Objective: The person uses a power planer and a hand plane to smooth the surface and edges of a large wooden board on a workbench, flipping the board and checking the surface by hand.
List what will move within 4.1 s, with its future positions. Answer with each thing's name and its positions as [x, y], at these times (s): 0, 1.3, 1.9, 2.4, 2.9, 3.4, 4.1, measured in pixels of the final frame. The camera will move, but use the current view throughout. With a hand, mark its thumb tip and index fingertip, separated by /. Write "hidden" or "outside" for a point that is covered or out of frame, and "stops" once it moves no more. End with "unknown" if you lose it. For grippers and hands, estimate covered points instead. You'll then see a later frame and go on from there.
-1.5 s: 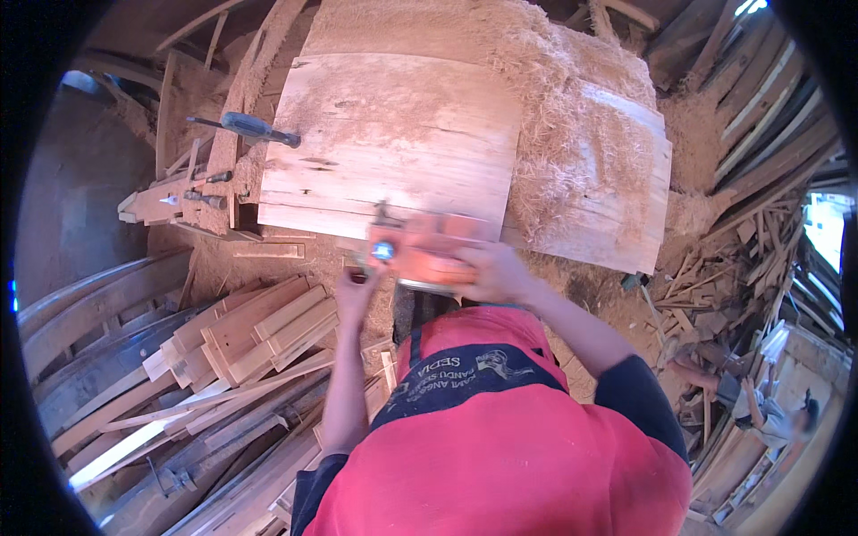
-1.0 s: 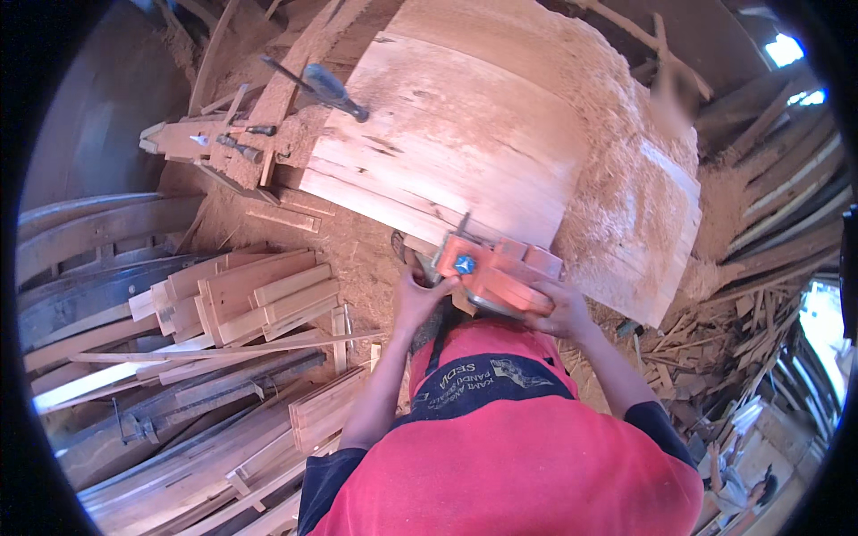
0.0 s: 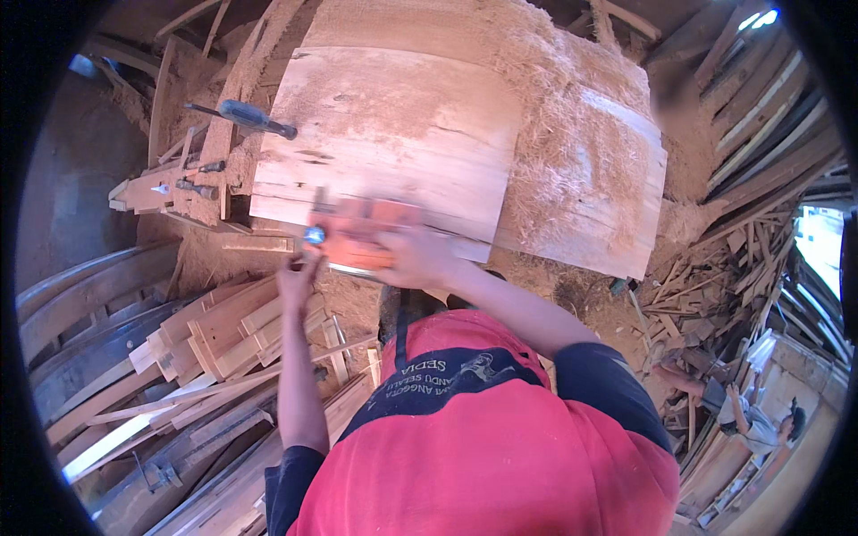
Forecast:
orange power planer: [359, 237] [253, 220] [464, 264] [426, 255] [281, 221] [376, 240] [382, 240]
left hand: [316, 255]/[308, 258] [224, 241]/[224, 245] [419, 276]/[392, 274] [387, 266]/[363, 269] [254, 237]/[244, 249] [342, 253]/[323, 254] [348, 252]/[329, 255]
right hand: [378, 274]/[384, 251] [249, 250]/[256, 230] [493, 295]/[491, 267] [457, 288]/[456, 262] [283, 248]/[289, 226] [397, 269]/[384, 235] [416, 259]/[414, 245]

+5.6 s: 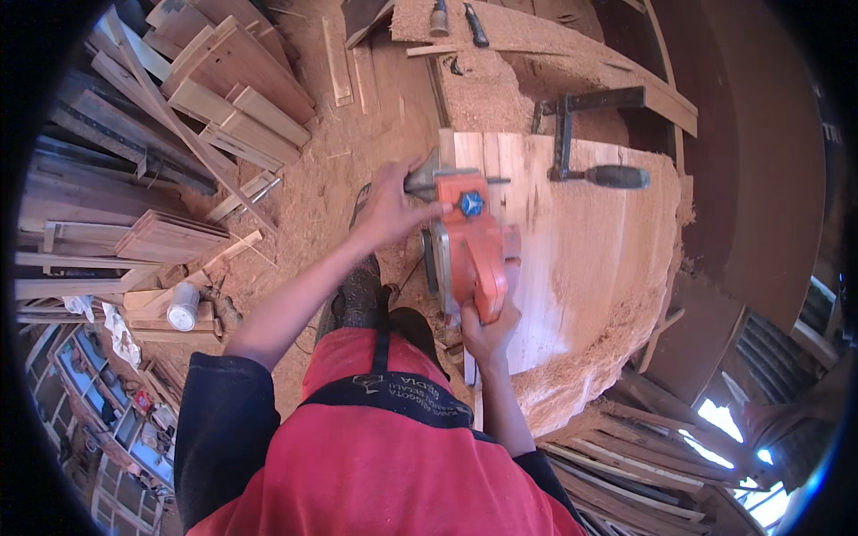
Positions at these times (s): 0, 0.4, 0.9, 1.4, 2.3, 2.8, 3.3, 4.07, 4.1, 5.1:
orange power planer: [471, 245] [466, 127] [472, 403] [475, 338] [480, 268] [473, 396] [475, 304] [474, 148] [475, 162] [479, 314]
left hand: [445, 210]/[415, 160] [437, 85]/[418, 51] [455, 383]/[437, 336] [454, 308]/[432, 254] [448, 221]/[432, 180] [456, 381]/[439, 335] [450, 272]/[428, 221] [432, 77]/[409, 59] [440, 90]/[420, 69] [457, 289]/[430, 228]
right hand: [469, 300]/[480, 289] [470, 166]/[487, 147] [470, 432]/[477, 428] [472, 379]/[482, 367] [478, 312]/[488, 304] [472, 430]/[477, 425] [472, 352]/[480, 340] [468, 165]/[478, 154] [473, 187]/[485, 175] [474, 361]/[481, 352]

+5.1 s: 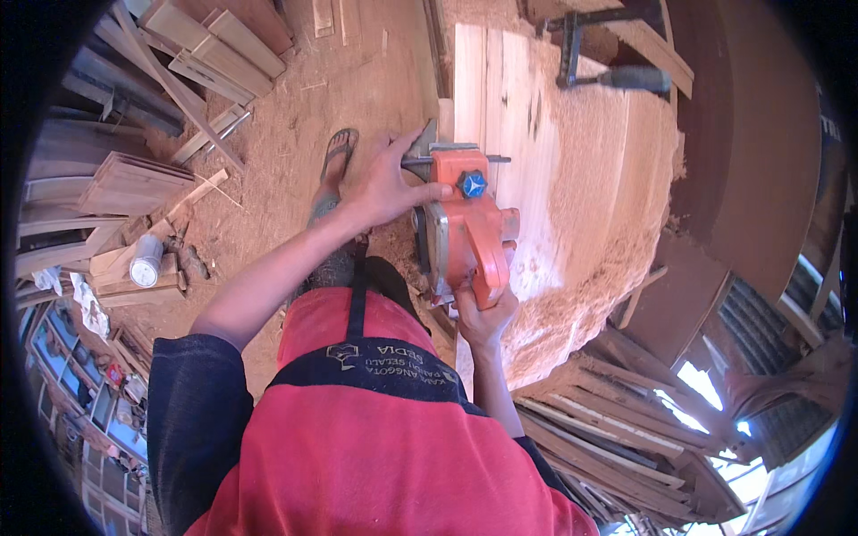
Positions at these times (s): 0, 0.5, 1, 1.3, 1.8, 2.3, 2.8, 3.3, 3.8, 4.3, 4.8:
orange power planer: [472, 228] [479, 45] [473, 221] [473, 175] [478, 41] [461, 314] [464, 263] [469, 74] [456, 350] [474, 133] [473, 206]
left hand: [447, 195]/[418, 128] [446, 3]/outside [448, 185]/[423, 117] [450, 138]/[424, 76] outside [437, 278]/[420, 224] [439, 223]/[414, 167] [449, 13]/outside [435, 330]/[416, 280] [445, 80]/[423, 48] [443, 154]/[423, 106]
right hand: [464, 285]/[471, 276] [476, 71]/[493, 63] [472, 277]/[481, 267] [471, 242]/[479, 229] [481, 68]/[493, 66] [447, 360]/[463, 347] [451, 319]/[468, 302] [465, 94]/[479, 87] [447, 389]/[456, 381] [463, 184]/[478, 169] [459, 251]/[483, 227]

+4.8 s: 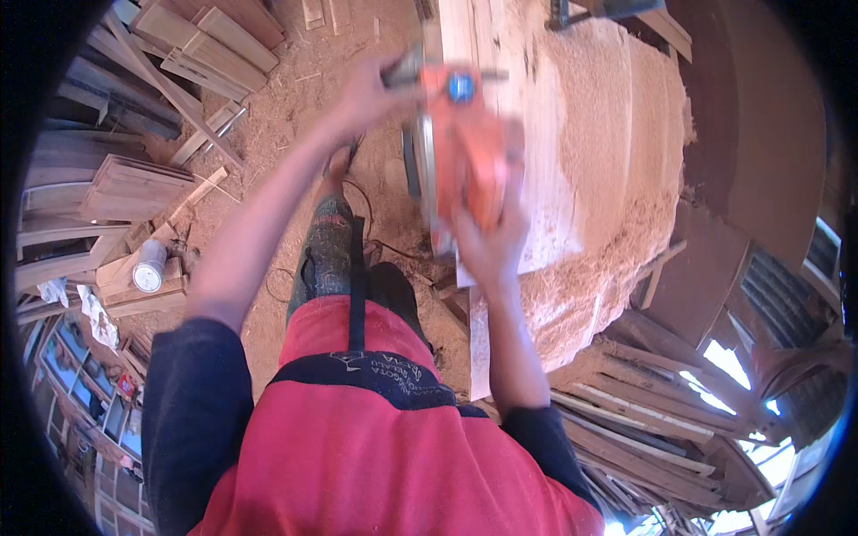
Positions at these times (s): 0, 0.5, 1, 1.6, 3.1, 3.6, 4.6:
orange power planer: [469, 151] [464, 274] outside [468, 327] [467, 324] [460, 88] [469, 287]
left hand: [431, 99]/[406, 60] [437, 240]/[409, 183] outside [443, 302]/[417, 245] [442, 298]/[418, 240] [427, 40]/[413, 11] [441, 253]/[416, 190]
right hand: [458, 200]/[483, 171] [459, 335]/[473, 317] outside [462, 374]/[470, 363] [461, 374]/[471, 365] [452, 139]/[473, 114] [463, 337]/[472, 335]

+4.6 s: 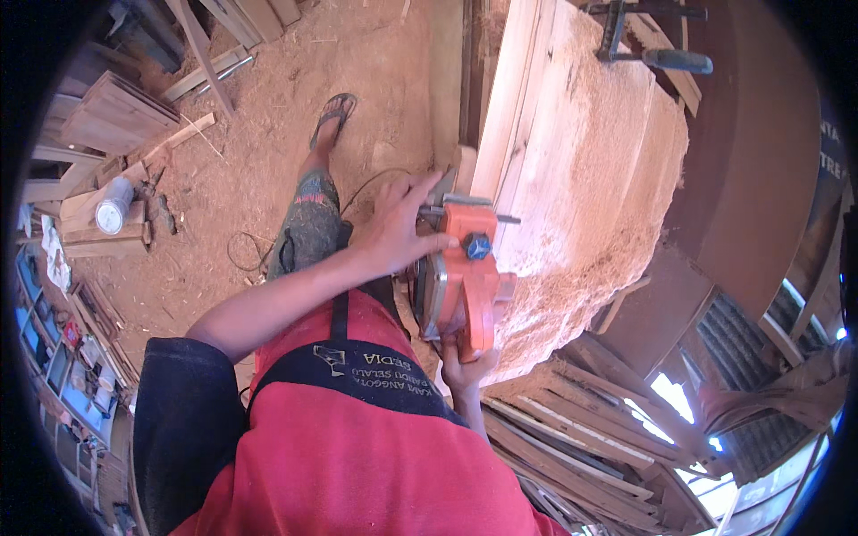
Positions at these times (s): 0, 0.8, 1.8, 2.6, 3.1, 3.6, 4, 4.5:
orange power planer: [466, 281] [522, 13] [491, 176] [523, 73] [461, 302] [515, 97] [528, 67] [464, 293]
left hand: [446, 241]/[435, 172] outside [473, 131]/[458, 68] [507, 4]/outside [447, 275]/[435, 205] [503, 42]/outside outside [446, 265]/[439, 193]
right hand: [448, 331]/[456, 330] [536, 29]/[541, 29] [477, 249]/[487, 238] [525, 107]/[540, 113] [449, 353]/[457, 346] [512, 145]/[523, 134] [532, 71]/[544, 66] [447, 350]/[455, 341]

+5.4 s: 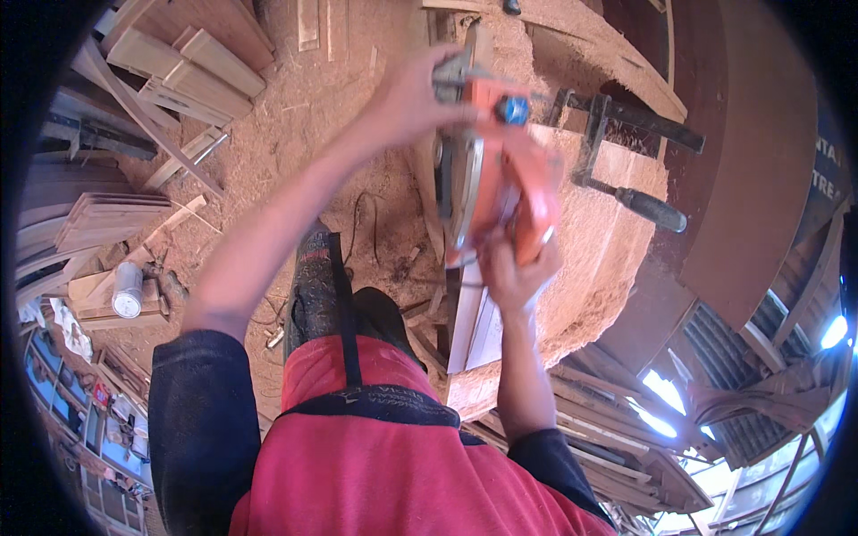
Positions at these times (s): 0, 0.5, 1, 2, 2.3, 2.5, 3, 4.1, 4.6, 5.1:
orange power planer: [500, 170] [475, 327] [474, 310] [460, 298] [459, 369] [463, 355] [458, 331] [470, 194] [470, 153] [582, 123]
left hand: [474, 114]/[459, 48] [457, 305]/[446, 240] [459, 294]/[443, 231] [447, 265]/[431, 195] [445, 330]/[436, 290] [473, 203]/[459, 181] [476, 131]/[470, 138] [445, 121]/[417, 104] [439, 73]/[413, 61] outside
right hand: [494, 229]/[508, 211] [466, 368]/[479, 360] [472, 364]/[479, 352] [472, 352]/[489, 331] [459, 407]/[462, 403] [459, 398]/[462, 398] [452, 381]/[462, 377] [459, 266]/[479, 252] [456, 222]/[475, 215] [532, 183]/[551, 129]

